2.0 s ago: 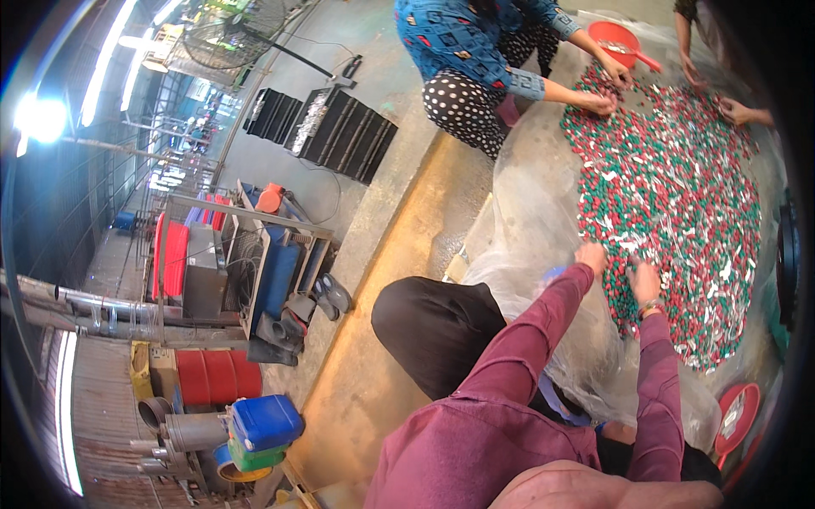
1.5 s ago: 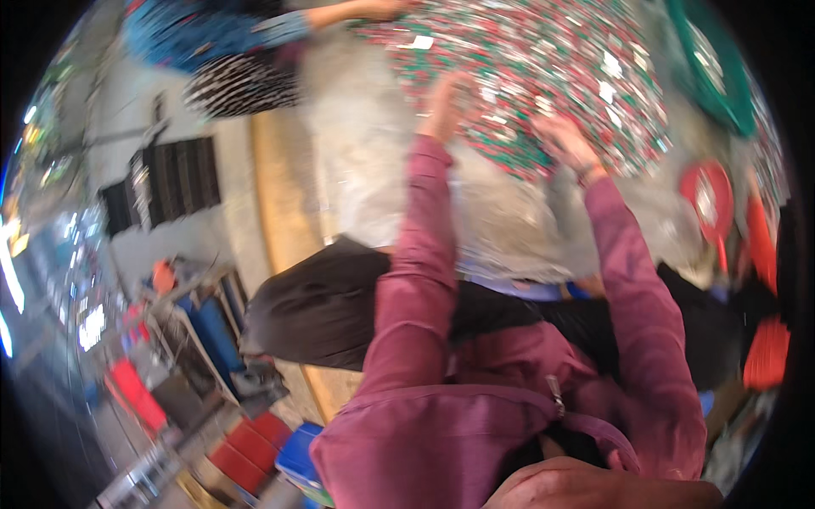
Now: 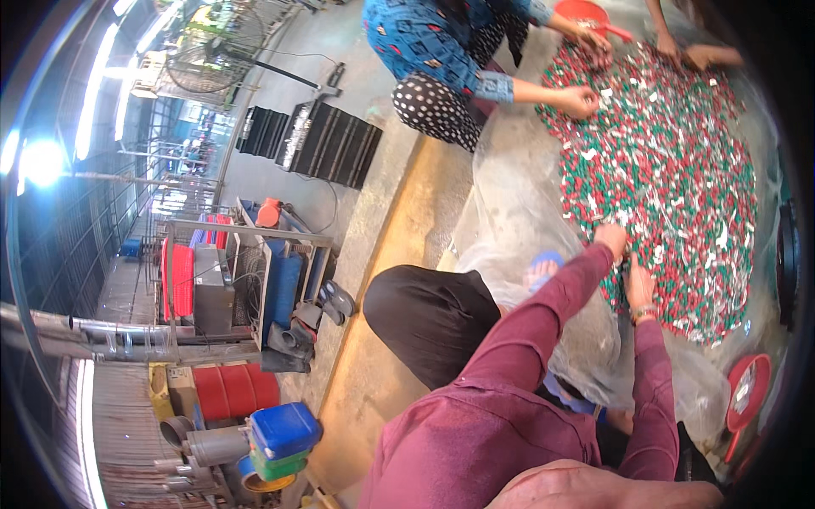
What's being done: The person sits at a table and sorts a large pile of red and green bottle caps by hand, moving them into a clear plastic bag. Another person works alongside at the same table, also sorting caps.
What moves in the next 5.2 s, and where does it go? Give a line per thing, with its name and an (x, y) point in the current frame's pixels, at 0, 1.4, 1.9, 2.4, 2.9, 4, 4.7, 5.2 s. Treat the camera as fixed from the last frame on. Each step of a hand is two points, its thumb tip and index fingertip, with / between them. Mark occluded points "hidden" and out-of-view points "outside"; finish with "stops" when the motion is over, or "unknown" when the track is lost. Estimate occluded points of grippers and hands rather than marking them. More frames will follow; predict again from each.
bunch of small silvery scraps: hidden hidden (612, 234) (642, 258) (664, 278) hidden (638, 264) hidden
left hand: (617, 241)/(615, 238) (623, 263)/(617, 260) (621, 218)/(620, 232) (614, 270)/(612, 260) (665, 284)/(669, 273) (600, 252)/(605, 206) (633, 265)/(636, 257) (618, 243)/(613, 232)
right hand: (631, 271)/(631, 257) (661, 269)/(659, 275) (646, 277)/(648, 276) (673, 292)/(666, 288) (670, 264)/(662, 257) (673, 242)/(678, 223) (640, 271)/(643, 266) (764, 300)/(760, 290)

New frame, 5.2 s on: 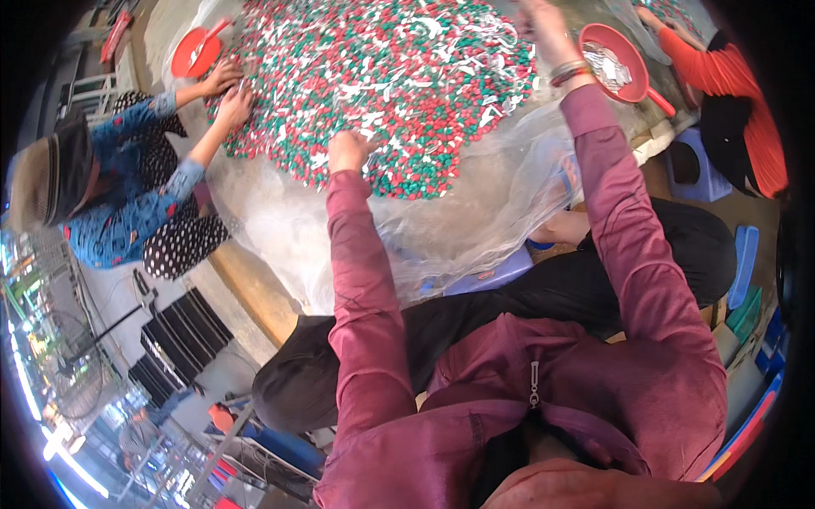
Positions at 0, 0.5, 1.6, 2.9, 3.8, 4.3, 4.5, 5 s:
left hand: (372, 148)/(361, 148) (352, 158)/(354, 159) (349, 137)/(365, 141) (362, 130)/(364, 130) (374, 133)/(385, 139) stops
right hand: (521, 4)/(509, 5) (618, 33)/(625, 32) (411, 118)/(396, 110) (388, 122)/(382, 114) (394, 107)/(384, 96) stops

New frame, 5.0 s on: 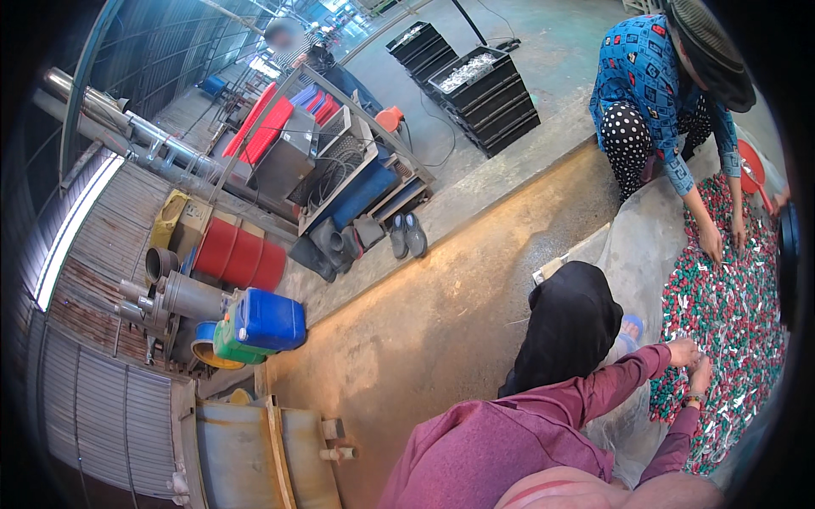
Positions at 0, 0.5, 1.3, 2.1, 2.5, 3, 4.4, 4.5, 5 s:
left hand: (698, 355)/(692, 362) (697, 355)/(691, 362) (698, 352)/(691, 360) (598, 248)/(602, 236) (542, 266)/(557, 262) (471, 278)/(471, 283) (550, 285)/(537, 285) (555, 297)/(541, 294) (574, 309)/(564, 300)
right hand: (693, 361)/(701, 354) (694, 365)/(699, 356) (690, 363)/(699, 356) (761, 277)/(760, 252) (716, 384)/(710, 372) (724, 394)/(722, 389) (738, 386)/(733, 384) (740, 385)/(734, 384) (729, 396)/(736, 391)

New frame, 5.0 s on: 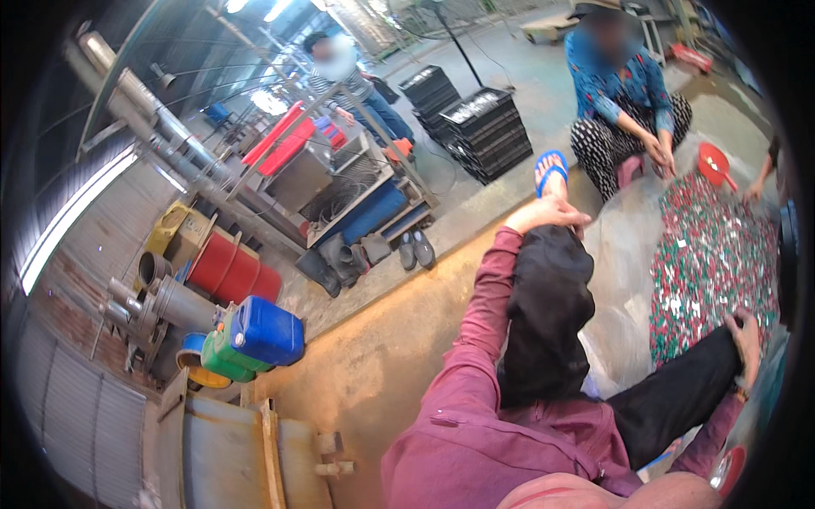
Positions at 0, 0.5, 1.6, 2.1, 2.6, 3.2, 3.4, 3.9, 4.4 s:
translucent white mesh sheet: (621, 286) (621, 286) (621, 286) (682, 265) (635, 299) (654, 341) stops
left hand: (588, 220)/(577, 229) (621, 261)/(609, 280) (621, 208)/(625, 210) (705, 159)/(711, 170) (570, 219)/(569, 220) (686, 295)/(694, 294) (622, 342)/(624, 349) (667, 340)/(667, 338) (685, 319)/(684, 316)
right hand: (731, 308)/(736, 308) (733, 393)/(740, 382) (744, 367)/(743, 372) (735, 390)/(746, 358) (726, 308)/(725, 281) (716, 306)/(720, 305) (678, 346)/(688, 342) (664, 358)/(677, 345) (693, 348)/(691, 344)

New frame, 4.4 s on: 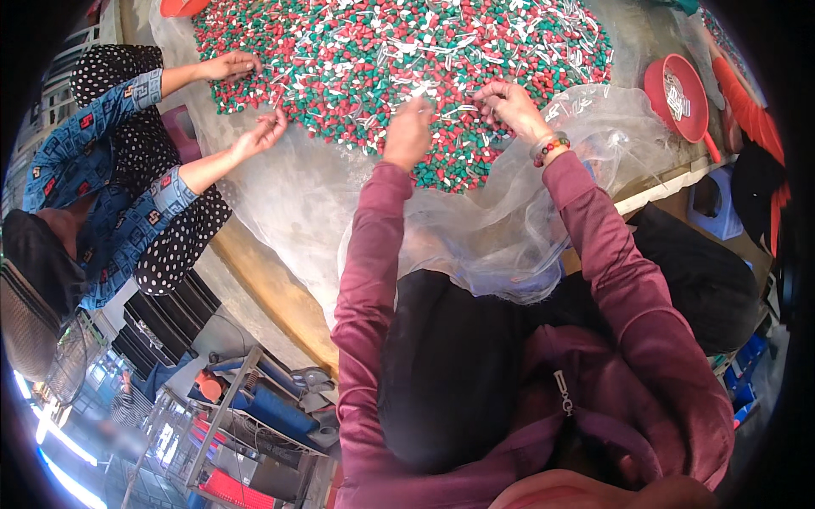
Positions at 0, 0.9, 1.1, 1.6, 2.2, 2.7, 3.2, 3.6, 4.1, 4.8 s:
translucent white mesh sheet: (465, 229) (465, 229) (465, 229) (496, 232) (466, 230) stops
left hand: (433, 109)/(425, 105) (466, 140)/(449, 139) (451, 141)/(438, 140) (487, 176)/(480, 173) (466, 142)/(478, 137) (484, 143)/(483, 144) (402, 119)/(417, 119) (447, 123)/(436, 124) (396, 133)/(396, 126) (409, 134)/(394, 129)
right hand: (484, 102)/(475, 99) (492, 142)/(501, 138) (478, 135)/(486, 127) (547, 140)/(547, 139) (575, 88)/(569, 78) (564, 106)/(579, 104) (500, 84)/(496, 98) (480, 92)/(487, 90) (505, 107)/(506, 120) (450, 135)/(458, 131)

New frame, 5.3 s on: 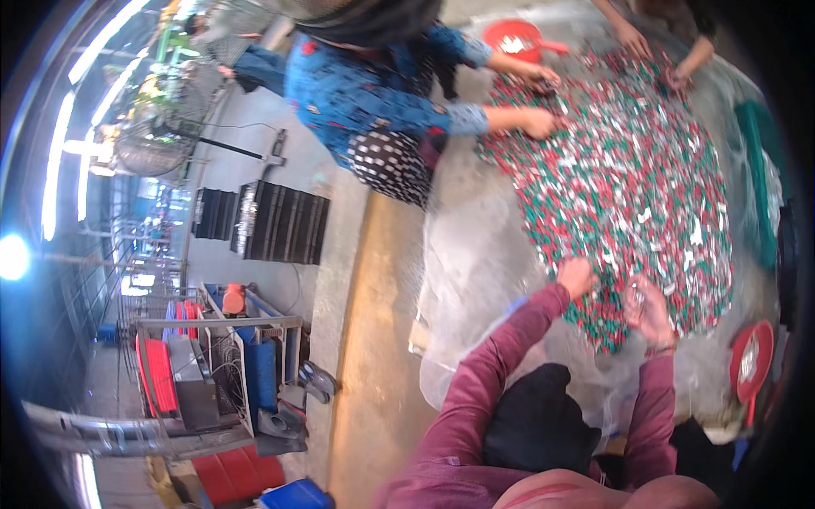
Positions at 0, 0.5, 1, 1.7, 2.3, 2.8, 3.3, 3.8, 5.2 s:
bunch of small silvery scraps: hidden hidden (551, 253) (560, 248) (567, 244) (551, 235) (532, 224) hidden hidden
few small grey scraps: (637, 299) (636, 297) hidden hidden hidden (672, 294) (622, 290) hidden hidden
left hand: (591, 279)/(584, 276) (600, 291)/(598, 290) (545, 241)/(560, 243) (589, 275)/(587, 274) (583, 244)/(583, 251) (579, 270)/(573, 266) (504, 197)/(531, 217) (575, 260)/(564, 266) (569, 253)/(561, 245)
right hand: (642, 279)/(632, 281) (640, 274)/(635, 270) (627, 280)/(626, 278) (635, 296)/(636, 283) (653, 322)/(659, 317) (667, 303)/(657, 299) (619, 266)/(607, 276) (617, 284)/(620, 282) (596, 290)/(600, 290)

